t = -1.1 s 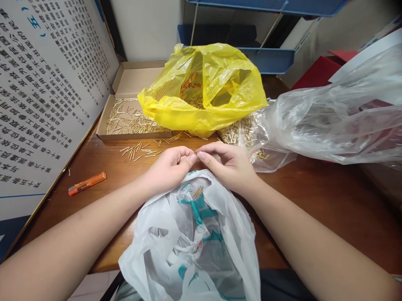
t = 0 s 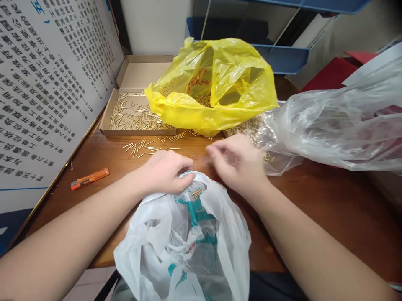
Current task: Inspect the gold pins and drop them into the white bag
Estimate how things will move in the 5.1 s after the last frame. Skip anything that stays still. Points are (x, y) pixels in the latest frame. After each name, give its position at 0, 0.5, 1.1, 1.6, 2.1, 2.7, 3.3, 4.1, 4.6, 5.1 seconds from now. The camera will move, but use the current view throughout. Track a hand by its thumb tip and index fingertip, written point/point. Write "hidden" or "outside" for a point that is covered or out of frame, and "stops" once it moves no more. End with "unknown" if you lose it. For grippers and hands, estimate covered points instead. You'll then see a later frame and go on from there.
gold pin: (216, 147) (212, 157) (213, 148) (208, 151) (204, 147) (203, 147) (202, 148) (205, 155) (198, 187) hidden
left hand: (191, 178)/(185, 182) (191, 178)/(185, 180) (196, 160)/(198, 158) (194, 158)/(193, 161) (199, 149)/(196, 158) (198, 148)/(196, 157) (196, 149)/(195, 156) (199, 150)/(201, 155) (192, 151)/(196, 159) (166, 145)/(168, 145)
right hand: (218, 144)/(214, 151) (215, 148)/(213, 153) (213, 144)/(211, 151) (205, 145)/(208, 153) (206, 139)/(210, 153) (202, 141)/(210, 154) (201, 144)/(205, 153) (205, 150)/(209, 160) (201, 186)/(198, 193) (207, 182)/(195, 186)

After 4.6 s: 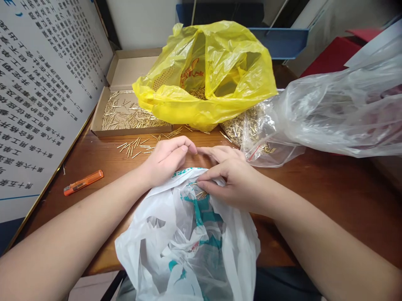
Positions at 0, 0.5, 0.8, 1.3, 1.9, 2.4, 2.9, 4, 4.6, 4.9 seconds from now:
gold pin: hidden hidden (173, 145) (195, 155) (197, 155) (197, 156) (197, 155) stops
left hand: (189, 146)/(193, 154) (162, 142)/(164, 141) (168, 145)/(167, 148) (188, 154)/(187, 158) (191, 155)/(187, 160) (190, 153)/(186, 161) (192, 155)/(185, 166) (193, 153)/(188, 164) stops
right hand: (200, 182)/(197, 190) (206, 178)/(194, 183) (211, 159)/(201, 160) (198, 158)/(195, 159) (198, 156)/(200, 166) (199, 155)/(202, 165) (198, 153)/(202, 164) (204, 154)/(208, 164) stops

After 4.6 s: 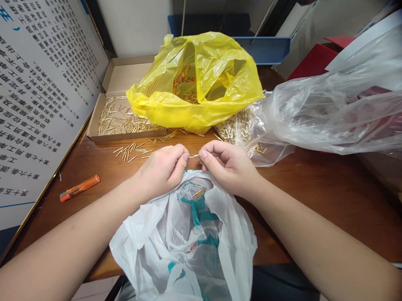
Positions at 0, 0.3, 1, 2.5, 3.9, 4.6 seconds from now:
gold pin: (194, 156) (193, 157) (192, 158) (202, 150) hidden hidden
left hand: (187, 156)/(184, 166) (186, 156)/(184, 166) (186, 155)/(184, 166) (184, 154)/(189, 159) (165, 146)/(164, 149) (135, 127)/(134, 126)
right hand: (199, 154)/(202, 165) (198, 155)/(202, 165) (196, 158)/(200, 169) (202, 150)/(210, 157) (196, 152)/(201, 161) (196, 153)/(201, 161)

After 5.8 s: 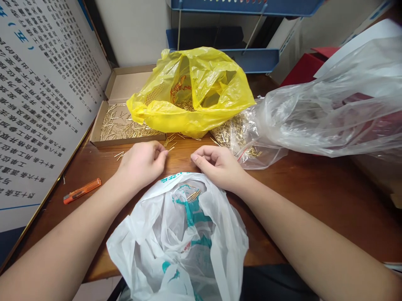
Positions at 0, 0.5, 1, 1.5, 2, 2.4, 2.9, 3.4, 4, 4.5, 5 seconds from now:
gold pin: (171, 149) (186, 160) (187, 160) (196, 153) (200, 155) (216, 142) (218, 135) (213, 138) (201, 151) (182, 164) (181, 163)
left hand: (165, 154)/(163, 157) (183, 163)/(180, 169) (183, 163)/(181, 168) (175, 153)/(178, 159) (179, 160)/(180, 161) (198, 167)/(195, 162) (210, 165)/(205, 170) (206, 164)/(195, 165) (191, 158)/(180, 162) (184, 167)/(184, 166) (185, 166)/(183, 164)
right hand: (189, 158)/(194, 165) (186, 158)/(192, 162) (187, 157)/(193, 164) (199, 148)/(205, 157) (201, 153)/(208, 161) (220, 129)/(223, 140) (218, 130)/(222, 140) (210, 136)/(216, 145) (199, 147)/(204, 155) (178, 159)/(186, 170) (178, 158)/(186, 171)

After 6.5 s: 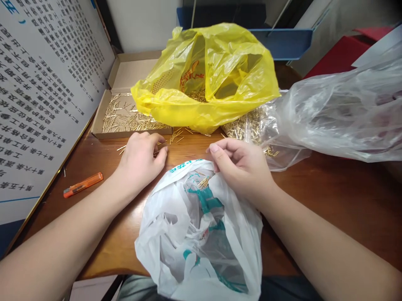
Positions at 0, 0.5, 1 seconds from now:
left hand: (165, 147)/(165, 144) (181, 141)/(179, 142) (191, 146)/(190, 152)
right hand: (208, 147)/(212, 161) (204, 148)/(207, 159) (201, 147)/(206, 152)

